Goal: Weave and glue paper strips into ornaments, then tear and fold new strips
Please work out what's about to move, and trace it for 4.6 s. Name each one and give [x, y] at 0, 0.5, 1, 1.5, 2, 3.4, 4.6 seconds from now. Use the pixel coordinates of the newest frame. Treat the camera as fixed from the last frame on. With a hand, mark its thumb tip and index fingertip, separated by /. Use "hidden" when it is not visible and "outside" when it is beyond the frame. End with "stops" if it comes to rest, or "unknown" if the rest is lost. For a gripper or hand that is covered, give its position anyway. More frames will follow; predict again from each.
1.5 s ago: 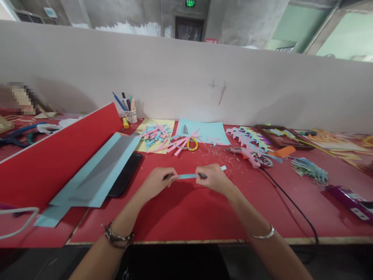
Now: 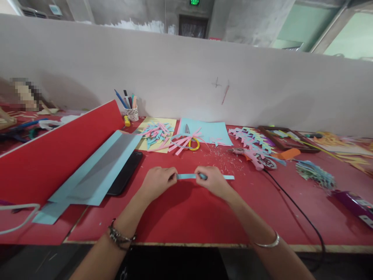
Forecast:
long light blue paper strip: [192, 177] [189, 181] [193, 169] [194, 169] [189, 179] [217, 212] [183, 216]
left hand: [171, 175]/[172, 179] [183, 179]/[178, 185] [173, 170]/[168, 179] [176, 174]/[173, 181] [176, 177]/[177, 182] [201, 175]/[196, 182] [193, 166]/[190, 179]
right hand: [198, 178]/[198, 181] [195, 179]/[192, 184] [219, 166]/[220, 170] [217, 157]/[213, 156] [187, 178]/[188, 183] [194, 163]/[197, 168] [192, 169]/[195, 178]

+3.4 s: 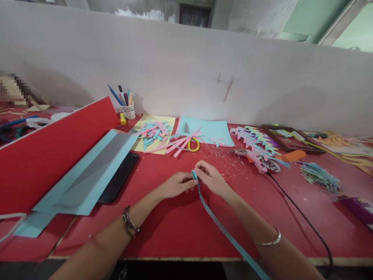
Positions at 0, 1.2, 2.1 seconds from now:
long light blue paper strip: [219, 224] [181, 228] [182, 227]
left hand: [201, 182]/[195, 188] [192, 171]/[189, 185] [193, 171]/[190, 185]
right hand: [193, 168]/[197, 173] [191, 174]/[194, 184] [193, 171]/[196, 182]

